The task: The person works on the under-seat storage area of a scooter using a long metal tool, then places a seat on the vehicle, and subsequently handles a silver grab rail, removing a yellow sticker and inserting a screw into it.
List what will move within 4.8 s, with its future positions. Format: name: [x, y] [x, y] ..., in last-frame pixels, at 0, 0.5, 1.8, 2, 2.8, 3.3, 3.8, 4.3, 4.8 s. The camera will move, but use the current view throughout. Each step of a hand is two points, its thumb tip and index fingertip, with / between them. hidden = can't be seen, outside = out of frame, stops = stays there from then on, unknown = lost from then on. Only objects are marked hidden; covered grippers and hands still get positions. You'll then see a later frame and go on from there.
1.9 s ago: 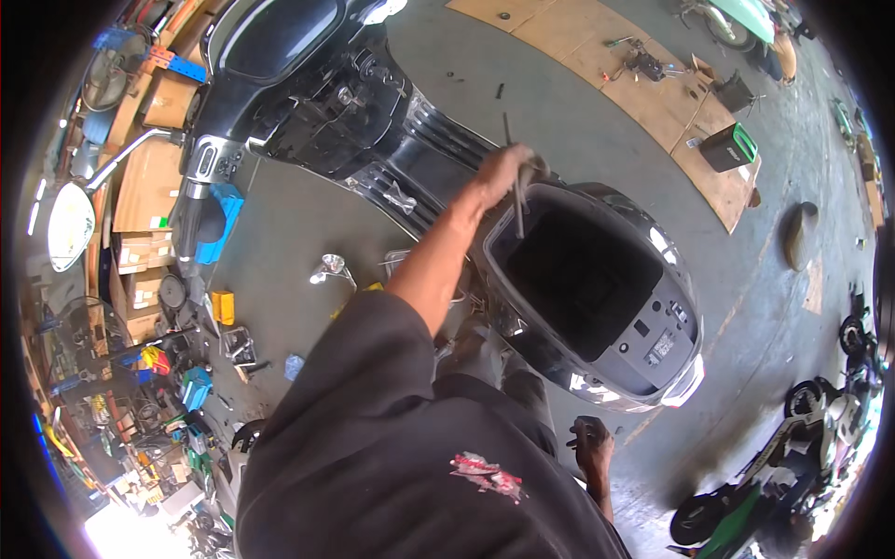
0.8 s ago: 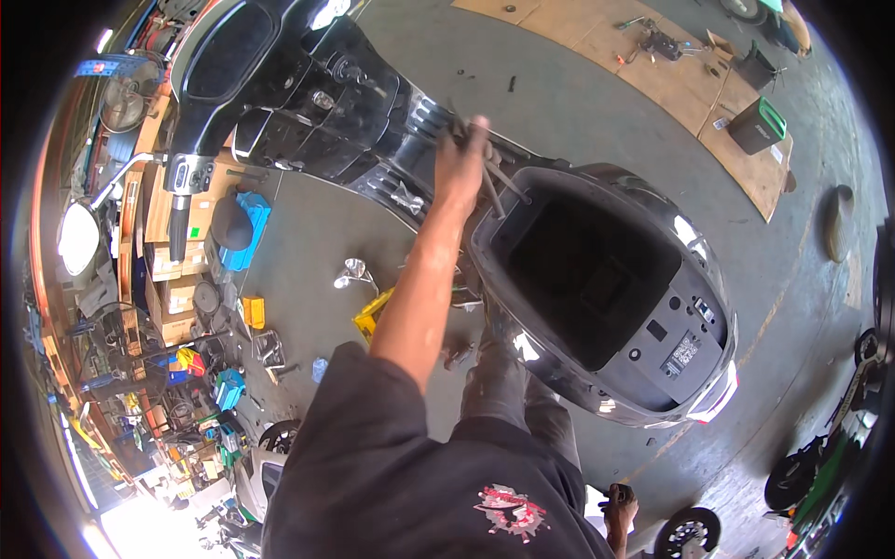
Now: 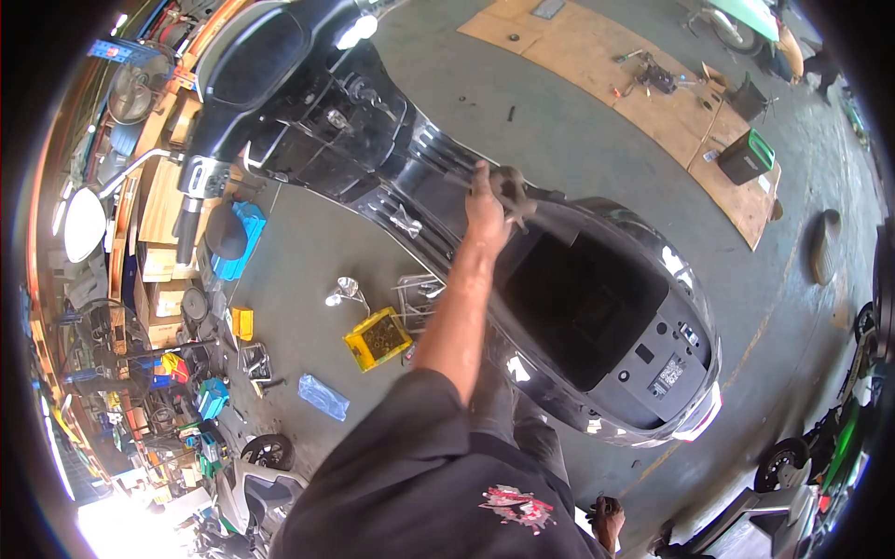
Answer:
long metal T-handle wrench: [517, 210] [523, 209] [515, 208] [556, 213] [524, 208] [513, 194] [538, 196] [534, 206] [529, 210]
left hand: [476, 158]/[516, 169] [547, 203]/[561, 188] [506, 144]/[517, 165] [581, 211]/[573, 207] [551, 211]/[541, 181] [527, 161]/[532, 173] [555, 214]/[567, 202] [559, 228]/[551, 213] [516, 173]/[531, 188]
right hand: [601, 497]/[600, 500] [600, 478]/[599, 479] [558, 471]/[558, 474] [558, 474]/[558, 478] [555, 478]/[553, 482] [550, 483]/[553, 481] [561, 454]/[559, 455] [551, 466]/[550, 469] [543, 489]/[543, 492]

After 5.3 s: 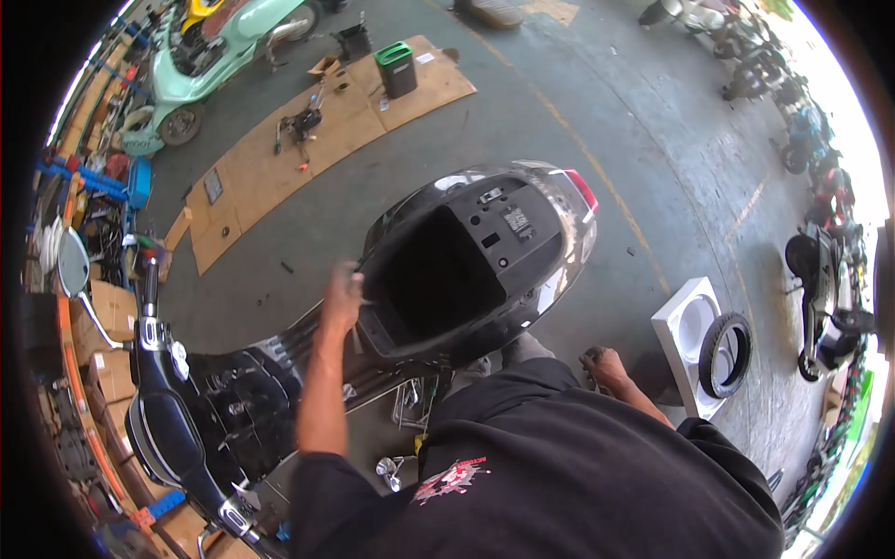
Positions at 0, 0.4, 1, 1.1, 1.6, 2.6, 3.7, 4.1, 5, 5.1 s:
long metal T-handle wrench: [352, 300] [353, 286] [352, 291] [352, 288] [368, 291] [354, 290] [357, 280] [514, 219] [503, 221] [504, 205]
left hand: [357, 274]/[351, 264] [375, 285]/[352, 283] [360, 281]/[332, 278] [357, 283]/[340, 270] [367, 281]/[380, 270] [371, 294]/[370, 295] [379, 309]/[352, 298] [526, 243]/[526, 239] [512, 244]/[499, 232] [500, 242]/[488, 230]
right hand: [582, 356]/[586, 358] [596, 364]/[600, 366] [610, 345]/[615, 346] [614, 353]/[619, 351] [380, 292]/[371, 278] [350, 296]/[336, 299] [366, 273]/[378, 254] [530, 221]/[538, 213] [508, 229]/[490, 215] [493, 200]/[481, 215]

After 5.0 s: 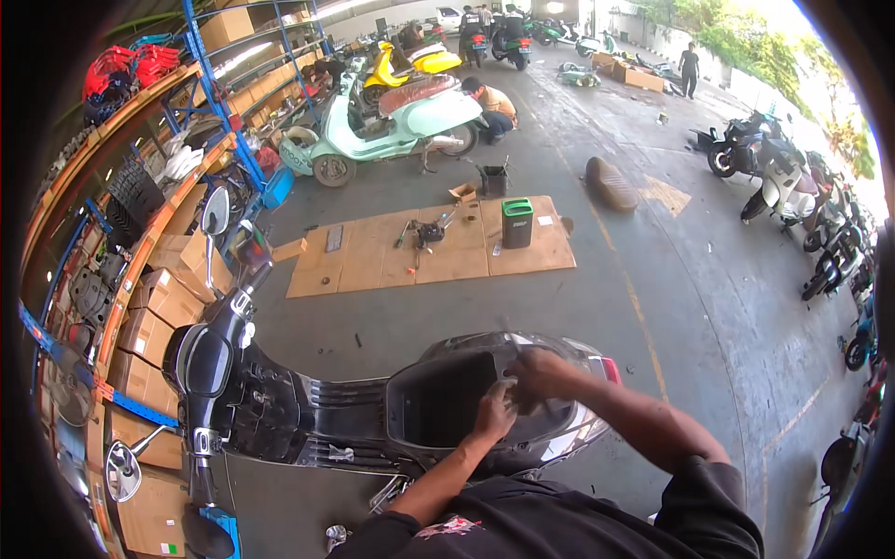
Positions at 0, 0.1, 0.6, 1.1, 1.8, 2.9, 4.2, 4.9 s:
long metal T-handle wrench: [520, 377] [526, 366] [527, 389] [520, 390] [513, 377] [536, 399] [522, 381] [526, 371]
left hand: [525, 400]/[518, 387] [516, 395]/[510, 381] [517, 398]/[525, 388] [512, 396]/[518, 391] [519, 396]/[519, 380] [566, 401]/[546, 363] [524, 366]/[529, 359] [526, 383]/[527, 375]
right hand: [516, 382]/[508, 368] [512, 357]/[503, 366] [523, 402]/[517, 383] [515, 395]/[510, 383] [527, 381]/[520, 369] [516, 404]/[514, 390] [549, 374]/[538, 344] [522, 367]/[506, 353]

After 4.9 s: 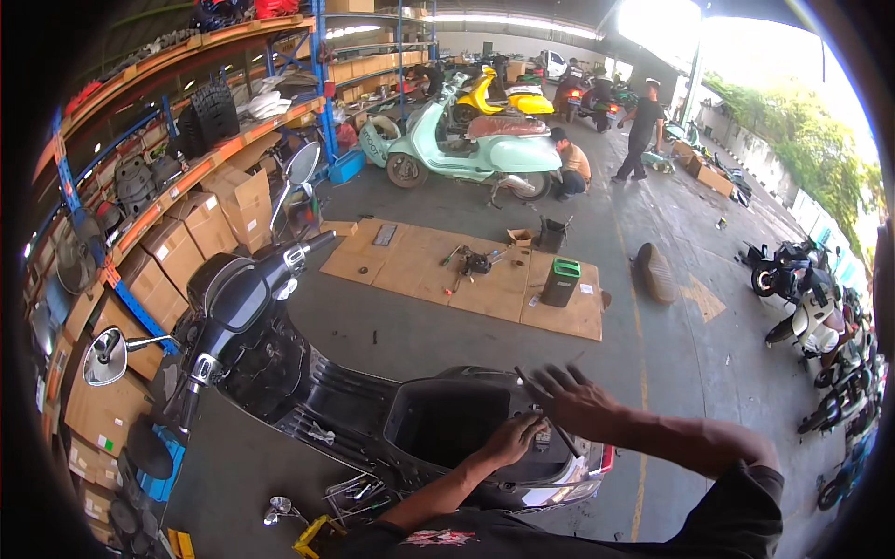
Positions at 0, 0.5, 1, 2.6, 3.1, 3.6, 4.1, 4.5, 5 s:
long metal T-handle wrench: [545, 414] [553, 415] [553, 421] hidden hidden outside outside outside outside
left hand: [540, 425]/[543, 418] [545, 426]/[549, 422] [556, 428]/[562, 423] [368, 475]/[364, 477] [360, 453]/[361, 456] [383, 465]/[380, 457] [367, 464]/[369, 463] [384, 465]/[381, 462] [363, 458]/[364, 457]
right hand: [546, 408]/[536, 392] [557, 415]/[563, 416] [553, 414]/[528, 398] outside outside outside outside outside outside

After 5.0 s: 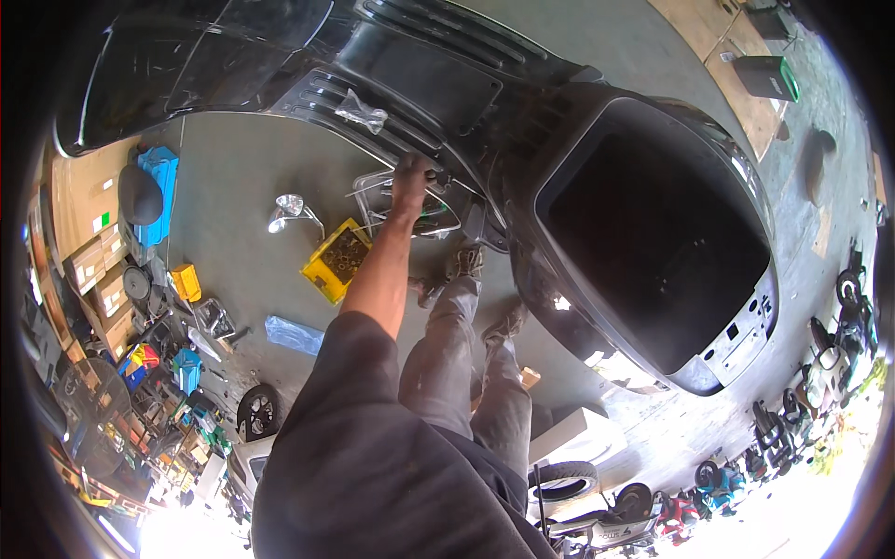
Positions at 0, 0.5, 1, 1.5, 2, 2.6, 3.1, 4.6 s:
long metal T-handle wrench: [541, 506] [557, 493] [766, 504] [799, 432] [809, 444] [819, 473] [809, 464] [779, 450]
small metal bolt: hidden hidden hidden hidden [741, 479] [746, 495] [743, 488] [737, 390]
left hand: [429, 163]/[431, 159] [465, 279]/[472, 273] [684, 457]/[697, 431] [731, 479]/[746, 462] [739, 480]/[748, 470] [747, 481]/[750, 466] [738, 492]/[741, 478] [734, 381]/[734, 392]
right hand: [563, 494]/[559, 502] [567, 519]/[562, 523] outside/[711, 540] [703, 486]/[745, 474] [725, 491]/[751, 482] [733, 522]/[761, 507] [735, 505]/[761, 484] [727, 519]/[721, 507]

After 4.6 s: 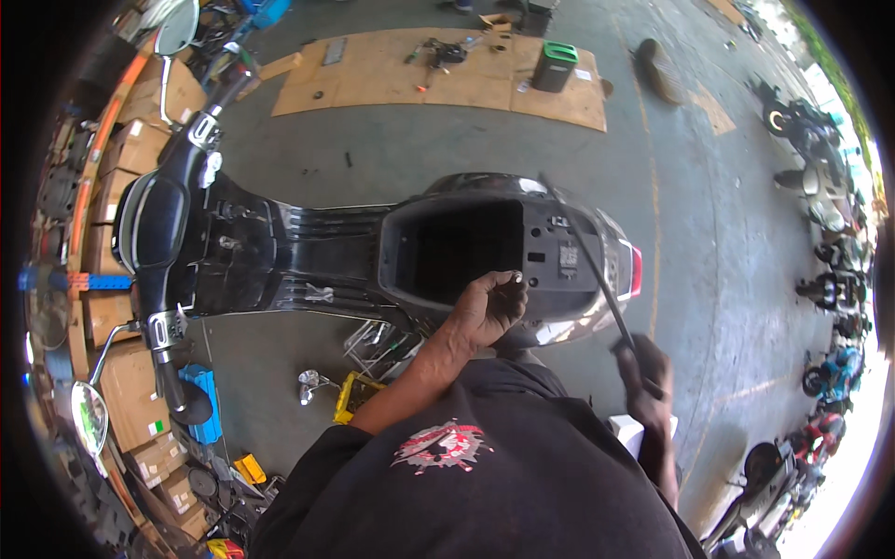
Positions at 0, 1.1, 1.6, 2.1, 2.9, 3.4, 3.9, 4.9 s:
long metal T-handle wrench: [594, 268] [598, 283] [589, 230] [567, 217] [579, 204] [566, 201] [560, 192] [568, 184]
small metal bolt: [517, 277] [535, 246] hidden hidden hidden hidden hidden hidden
left hand: [506, 275]/[515, 279] [536, 244]/[539, 243] [535, 239]/[540, 237] [513, 239]/[514, 240] [565, 215]/[570, 208] [555, 213]/[550, 202] [558, 213]/[561, 206] [554, 199]/[571, 199]
right hand: [622, 347]/[619, 347] [641, 322]/[642, 315] [637, 220]/[633, 224] [599, 213]/[612, 217] [587, 206]/[582, 189] [563, 196]/[566, 196] [572, 201]/[559, 192] [554, 194]/[550, 187]

